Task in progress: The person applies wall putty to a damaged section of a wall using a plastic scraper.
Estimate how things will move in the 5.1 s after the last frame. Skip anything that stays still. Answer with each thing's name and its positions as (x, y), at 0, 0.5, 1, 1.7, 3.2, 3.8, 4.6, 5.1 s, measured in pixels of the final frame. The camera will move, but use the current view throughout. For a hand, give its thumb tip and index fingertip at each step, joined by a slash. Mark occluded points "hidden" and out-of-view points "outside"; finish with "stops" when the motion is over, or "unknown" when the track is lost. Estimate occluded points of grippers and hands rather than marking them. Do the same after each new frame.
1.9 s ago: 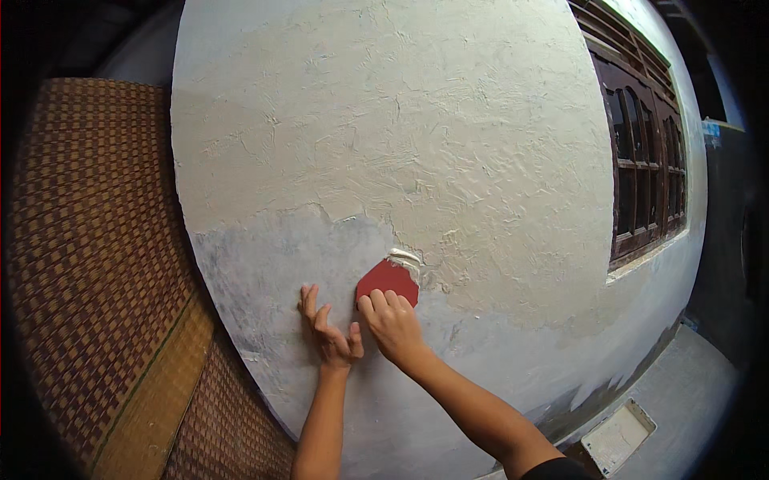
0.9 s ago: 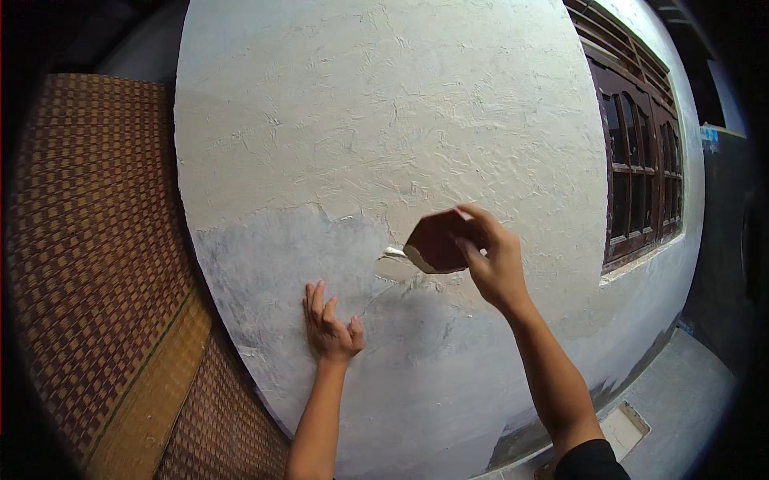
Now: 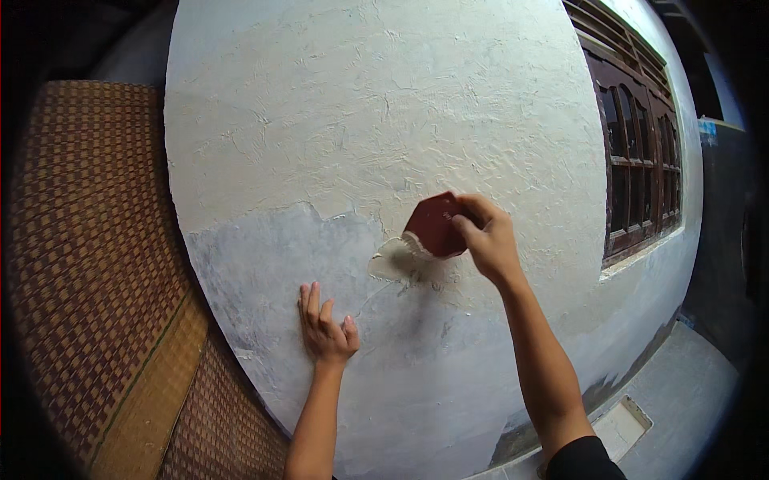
red plastic scraper: (437, 227) (433, 235) (433, 239) (445, 225) (405, 202) (394, 214) (410, 194) (386, 228)
left hand: (345, 316)/(330, 300) (344, 316)/(330, 301) (344, 317)/(330, 301) (344, 315)/(332, 302) (341, 317)/(326, 305) (341, 317)/(328, 305) (351, 280)/(330, 267) (349, 283)/(330, 272)
right hand: (451, 221)/(448, 205) (452, 227)/(448, 210) (453, 226)/(449, 208) (458, 222)/(455, 204) (421, 192)/(409, 174) (409, 196)/(394, 182) (422, 187)/(411, 172) (398, 204)/(384, 195)

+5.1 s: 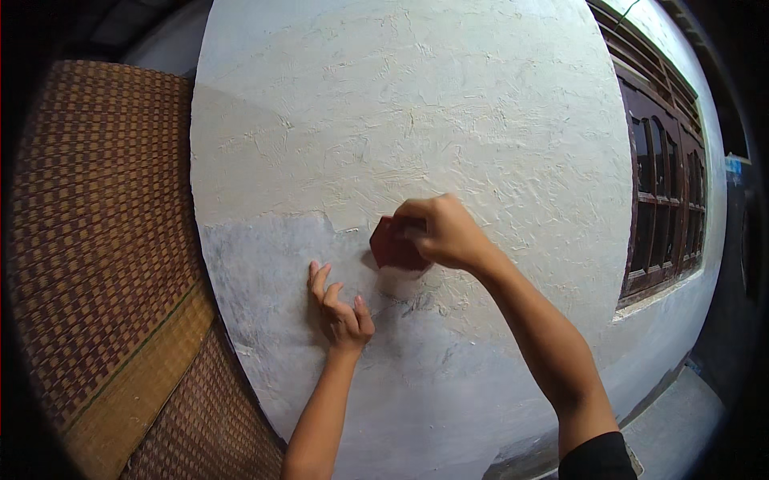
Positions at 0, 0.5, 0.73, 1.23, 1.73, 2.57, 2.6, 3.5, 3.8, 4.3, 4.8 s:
red plastic scraper: (401, 246) (417, 216) (408, 197) (405, 217) (409, 223) (400, 212) (400, 224) (411, 209) (412, 198) (428, 214) (458, 219)
right hand: (416, 223)/(403, 213) (429, 203)/(416, 188) (420, 187)/(404, 173) (407, 199)/(394, 187) (411, 206)/(400, 195) (404, 203)/(392, 190) (404, 209)/(392, 197) (414, 189)/(404, 177) (422, 180)/(412, 168) (438, 200)/(429, 186) (467, 214)/(459, 196)

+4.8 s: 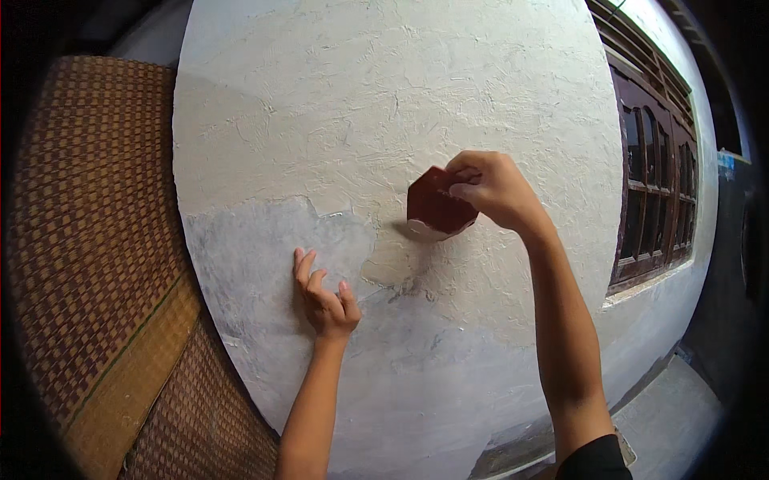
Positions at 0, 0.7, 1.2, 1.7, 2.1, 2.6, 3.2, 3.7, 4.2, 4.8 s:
red plastic scraper: (442, 203) (464, 229) (468, 235) (486, 219) (512, 244) (592, 367) (636, 436) (607, 463) (606, 446) (602, 444)
right hand: (451, 197)/(443, 179) (484, 219)/(479, 205) (491, 226)/(489, 214) (500, 216)/(499, 203) (532, 240)/(531, 229) (604, 367)/(606, 362) (643, 436)/(644, 435) (613, 463)/(615, 462) (611, 445)/(612, 442) (607, 442)/(608, 438)

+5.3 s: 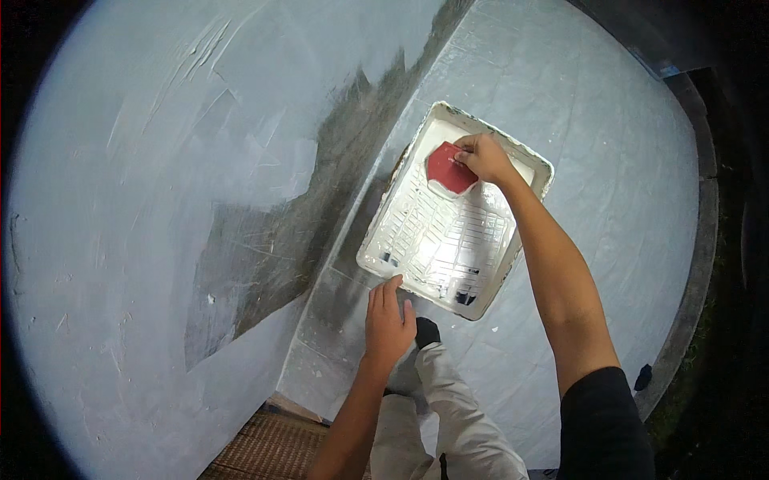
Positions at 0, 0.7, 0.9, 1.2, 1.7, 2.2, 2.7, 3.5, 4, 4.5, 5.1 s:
red plastic scraper: (452, 169) (457, 200) (436, 230) (294, 375) (106, 460) hidden (80, 407) (110, 430) (120, 465) hidden hidden
right hand: (456, 158)/(451, 150) (472, 188)/(464, 183) (467, 217)/(456, 208) (326, 377)/(318, 346) outside/(119, 467) (104, 462)/(105, 474) (103, 427)/(103, 435) (136, 451)/(134, 459) (119, 462)/(102, 453) unknown

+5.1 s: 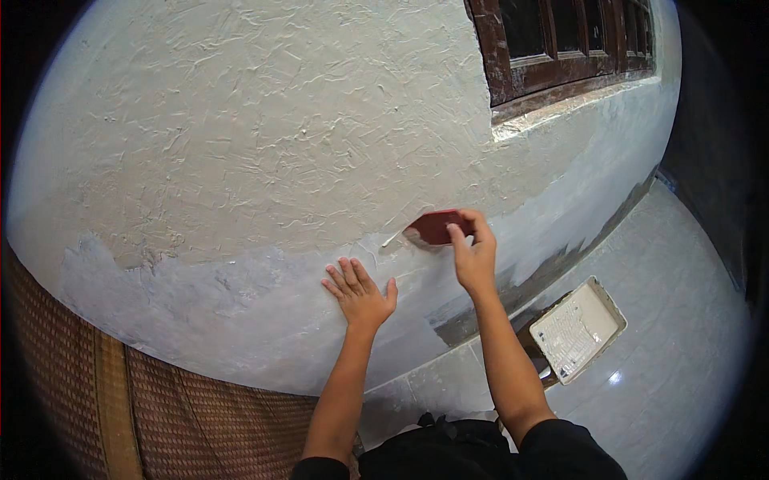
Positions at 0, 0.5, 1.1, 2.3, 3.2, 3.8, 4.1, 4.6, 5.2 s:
red plastic scraper: (439, 228) (438, 236) (416, 244) (443, 228) (449, 221) (460, 219) (458, 230) (440, 244) (456, 248)
right hand: (453, 226)/(458, 215) (454, 231)/(458, 219) (432, 240)/(436, 228) (459, 222)/(462, 210) (463, 219)/(468, 206) (472, 220)/(478, 206) (467, 230)/(474, 218) (457, 240)/(465, 227) (462, 247)/(470, 236)

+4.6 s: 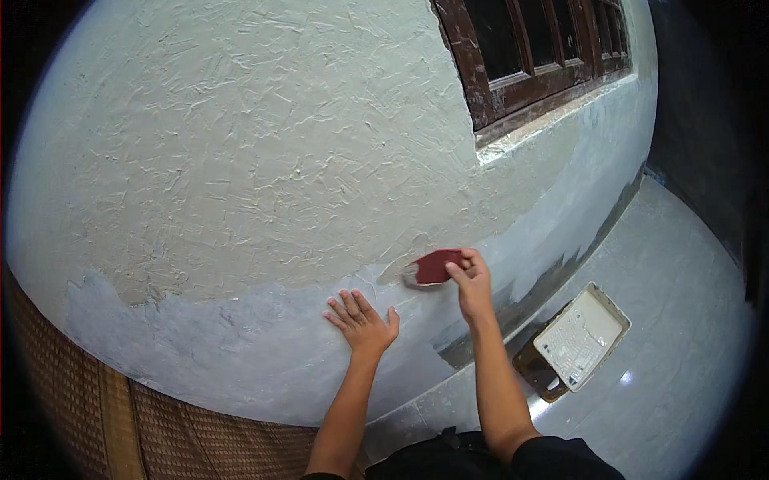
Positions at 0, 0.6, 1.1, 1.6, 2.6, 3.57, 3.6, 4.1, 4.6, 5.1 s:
red plastic scraper: (435, 269) (451, 271) (448, 266) (443, 265) (446, 257) (451, 253) (454, 251) (455, 256) (564, 314) (604, 343)
right hand: (452, 263)/(458, 250) (457, 270)/(464, 258) (459, 265)/(465, 254) (455, 263)/(460, 251) (466, 250)/(471, 238) (468, 251)/(474, 239) (470, 250)/(475, 238) (471, 253)/(475, 243) (573, 314)/(576, 311) (611, 343)/(611, 341)

